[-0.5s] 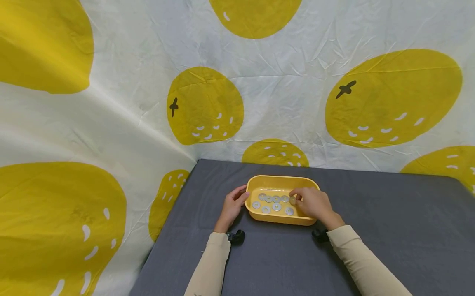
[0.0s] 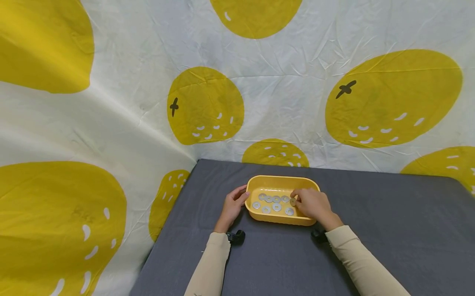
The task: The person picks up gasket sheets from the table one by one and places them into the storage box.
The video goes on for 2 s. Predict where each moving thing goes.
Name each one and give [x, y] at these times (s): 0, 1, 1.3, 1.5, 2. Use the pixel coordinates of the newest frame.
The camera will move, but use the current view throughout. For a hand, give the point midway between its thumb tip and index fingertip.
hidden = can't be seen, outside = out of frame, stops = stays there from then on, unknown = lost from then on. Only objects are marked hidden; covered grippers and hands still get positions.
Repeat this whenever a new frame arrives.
right hand: [297, 201] [300, 193] [308, 188] [316, 187] [336, 187]

